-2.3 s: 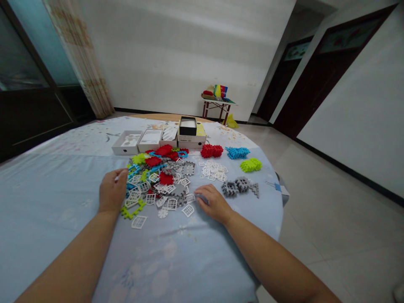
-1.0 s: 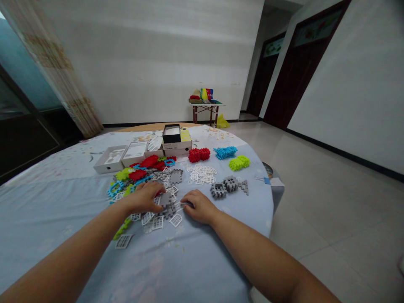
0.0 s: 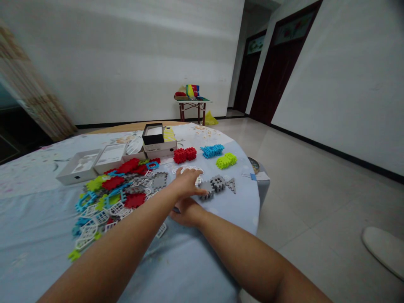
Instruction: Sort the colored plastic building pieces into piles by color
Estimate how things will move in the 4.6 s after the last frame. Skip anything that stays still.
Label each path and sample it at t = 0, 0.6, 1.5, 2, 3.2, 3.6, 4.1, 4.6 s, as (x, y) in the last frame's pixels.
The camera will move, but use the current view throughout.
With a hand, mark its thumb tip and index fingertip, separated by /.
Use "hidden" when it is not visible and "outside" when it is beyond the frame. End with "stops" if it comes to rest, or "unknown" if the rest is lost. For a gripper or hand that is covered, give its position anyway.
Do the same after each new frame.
white lattice piece: (124, 232) (124, 232) (124, 232) (124, 232) (124, 232) (124, 234) (120, 218) (135, 191)
left hand: (206, 192)/(202, 174) (134, 213)/(136, 206) (153, 182)/(152, 188) (165, 173)/(165, 172) (135, 216)/(137, 209) (128, 237)/(126, 232) (119, 223)/(116, 227) (139, 191)/(136, 193)
right hand: (169, 214)/(164, 203) (169, 214)/(165, 213) (172, 212)/(169, 211) stops

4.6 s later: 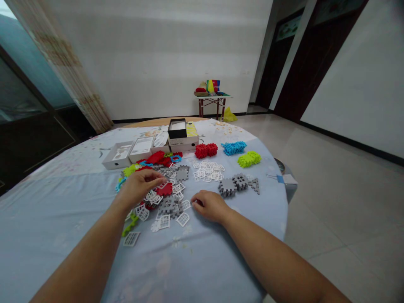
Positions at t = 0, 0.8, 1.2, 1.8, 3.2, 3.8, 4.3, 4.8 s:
white square window piece: (131, 239) (131, 239) (131, 239) (144, 216) hidden hidden hidden hidden
white square grid piece: (164, 221) (164, 221) (164, 221) (164, 221) (164, 221) (164, 221) (164, 221) (181, 186)
left hand: (168, 180)/(164, 181) (177, 177)/(175, 175) (135, 234)/(138, 227) (145, 220)/(141, 222) (169, 203)/(169, 205) (162, 227)/(164, 219) (162, 225)/(162, 220) (185, 188)/(180, 190)

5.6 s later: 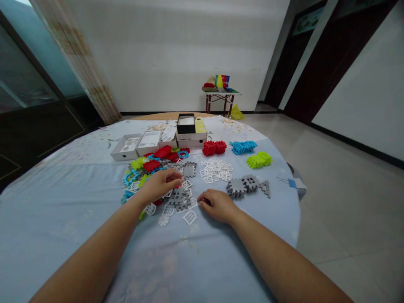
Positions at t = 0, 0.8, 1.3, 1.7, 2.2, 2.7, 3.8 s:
white lattice piece: hidden (158, 191) (157, 190) (160, 178) (196, 166) hidden hidden
left hand: (184, 181)/(183, 181) (162, 194)/(163, 186) (158, 192)/(161, 189) (157, 178)/(160, 179) (197, 164)/(196, 168) (199, 165)/(197, 165) (204, 165)/(202, 166)

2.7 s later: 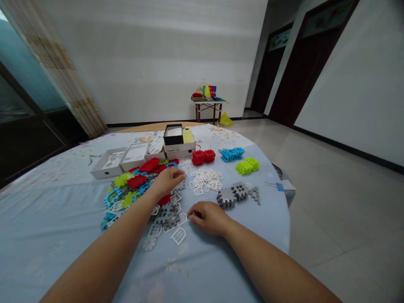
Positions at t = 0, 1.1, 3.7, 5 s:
left hand: (187, 177)/(186, 177) (193, 177)/(192, 178) (154, 197)/(154, 196) (165, 192)/(159, 194)
right hand: (193, 219)/(188, 218) (192, 219)/(188, 218) (203, 271)/(194, 272) (188, 216)/(185, 221)

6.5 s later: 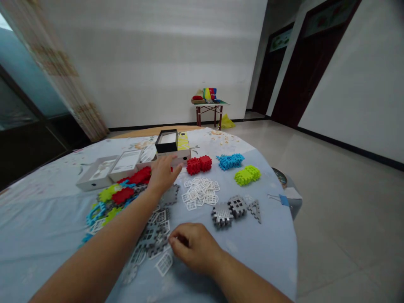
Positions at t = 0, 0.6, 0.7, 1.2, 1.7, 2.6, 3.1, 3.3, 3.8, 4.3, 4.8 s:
white lattice piece: hidden hidden hidden hidden hidden hidden (136, 232) (135, 232) (126, 223) (175, 188) hidden
left hand: (182, 166)/(178, 159) (133, 221)/(135, 218) (133, 227)/(134, 224) (131, 236)/(135, 233) (127, 227)/(131, 227) (151, 220)/(154, 216) (137, 238)/(142, 227) (136, 238)/(140, 230) (126, 224)/(130, 223) (174, 189)/(174, 186) (169, 198)/(170, 187)
right hand: (173, 245)/(169, 247) (176, 239)/(176, 245) stops

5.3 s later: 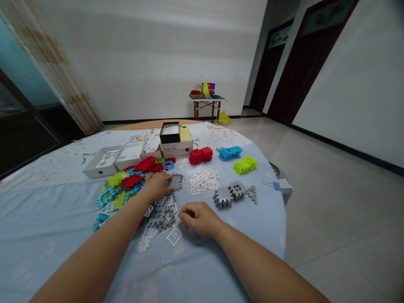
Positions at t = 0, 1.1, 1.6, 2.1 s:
gray square toothed tile: (175, 182) (228, 185) (223, 193) (223, 193)
left hand: (172, 188)/(173, 180) (235, 191)/(231, 174) (197, 165)/(193, 161) (106, 188)/(105, 187)
right hand: (182, 217)/(180, 221) (181, 216)/(178, 211) (181, 217)/(179, 220) (182, 206)/(180, 209)

